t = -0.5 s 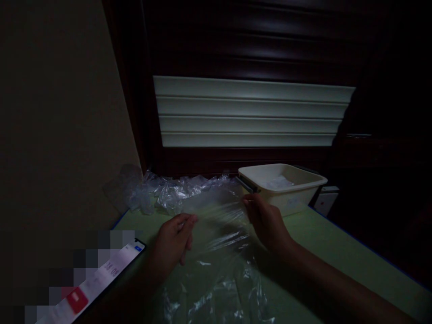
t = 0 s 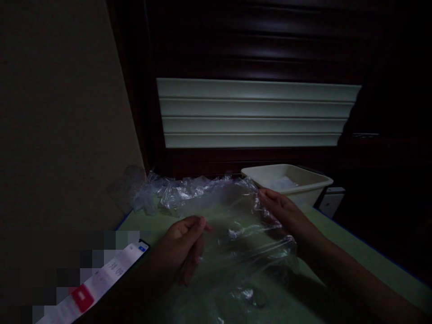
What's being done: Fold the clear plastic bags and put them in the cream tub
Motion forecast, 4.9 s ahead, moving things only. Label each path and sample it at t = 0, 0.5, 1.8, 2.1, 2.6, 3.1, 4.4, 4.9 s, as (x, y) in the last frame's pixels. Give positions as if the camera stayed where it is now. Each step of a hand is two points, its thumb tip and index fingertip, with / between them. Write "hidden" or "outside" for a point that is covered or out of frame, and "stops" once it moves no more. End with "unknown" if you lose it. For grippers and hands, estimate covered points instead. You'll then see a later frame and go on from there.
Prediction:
clear plastic bag: (233, 252) (231, 267) (234, 278) (238, 274) (236, 277) (235, 275) (228, 256) (232, 258)
left hand: (209, 214)/(210, 230) (202, 215)/(198, 230) (213, 262)/(206, 235) (215, 266)/(205, 234) (205, 265)/(192, 234) (206, 257)/(190, 232) (210, 302)/(211, 310) unknown
right hand: (255, 192)/(255, 205) (242, 205)/(241, 198) (258, 305)/(229, 232) (260, 272)/(237, 228) (251, 286)/(232, 225) (236, 254)/(223, 228) (238, 276)/(231, 282) (247, 303)/(235, 299)

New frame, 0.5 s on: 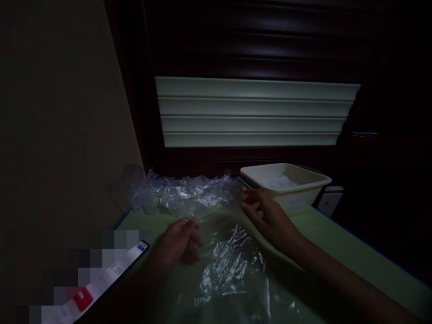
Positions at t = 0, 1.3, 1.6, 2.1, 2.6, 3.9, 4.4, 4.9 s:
clear plastic bag: (229, 265) (233, 276) (237, 272) (234, 275) (233, 274) (227, 255) (230, 256) (230, 259)
left hand: (201, 214)/(197, 229) (212, 261)/(205, 234) (214, 265)/(204, 233) (204, 264)/(191, 233) (205, 256)/(189, 231) (209, 301)/(210, 308) unknown
right hand: (241, 204)/(240, 198) (256, 303)/(228, 231) (259, 271)/(236, 227) (249, 284)/(231, 225) (235, 253)/(222, 227) (236, 275)/(230, 281) (246, 301)/(233, 297) (246, 308)/(237, 312)

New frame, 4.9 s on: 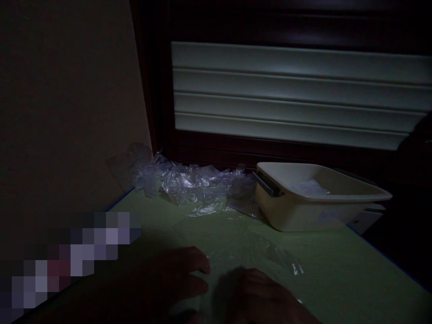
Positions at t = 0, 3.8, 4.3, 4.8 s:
clear plastic bag: (226, 268) (228, 260) (226, 257) (224, 258)
left hand: (195, 312)/(207, 295) (216, 299)/(214, 313) unknown
right hand: outside (246, 303)/(240, 314) (243, 288)/(233, 281) outside/(241, 311)

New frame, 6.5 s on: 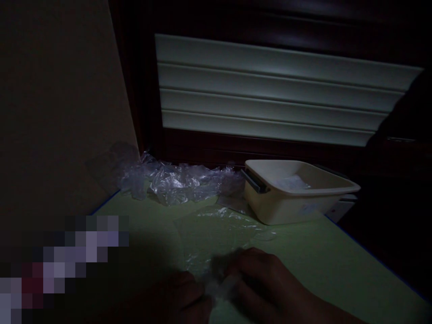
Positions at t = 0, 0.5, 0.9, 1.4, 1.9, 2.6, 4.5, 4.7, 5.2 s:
right hand: (233, 282)/(227, 296) (233, 274)/(229, 275) (232, 271)/(229, 277) (222, 294)/(221, 296) (239, 282)/(217, 276) (241, 290)/(213, 281) (231, 313)/outside (238, 277)/(240, 292) (258, 272)/(244, 264)

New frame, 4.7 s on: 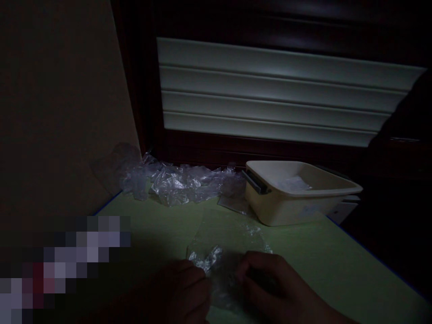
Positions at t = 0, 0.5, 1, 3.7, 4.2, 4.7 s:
left hand: (213, 316)/(203, 310) (214, 307)/(209, 305) (217, 312)/(202, 312) (215, 307)/(204, 314) unknown
right hand: (238, 277)/(241, 292) (258, 273)/(245, 265) (226, 296)/(222, 299) outside (238, 295)/(235, 282) (235, 291)/(233, 297)

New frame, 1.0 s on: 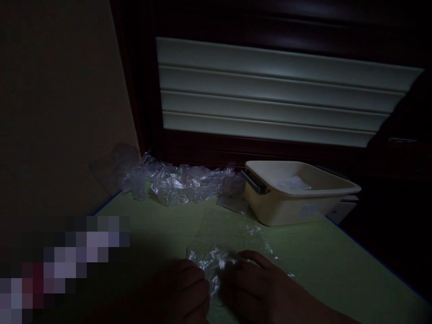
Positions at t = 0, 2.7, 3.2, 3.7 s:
right hand: (225, 296)/(222, 299) outside (238, 295)/(234, 282) (234, 291)/(232, 297)

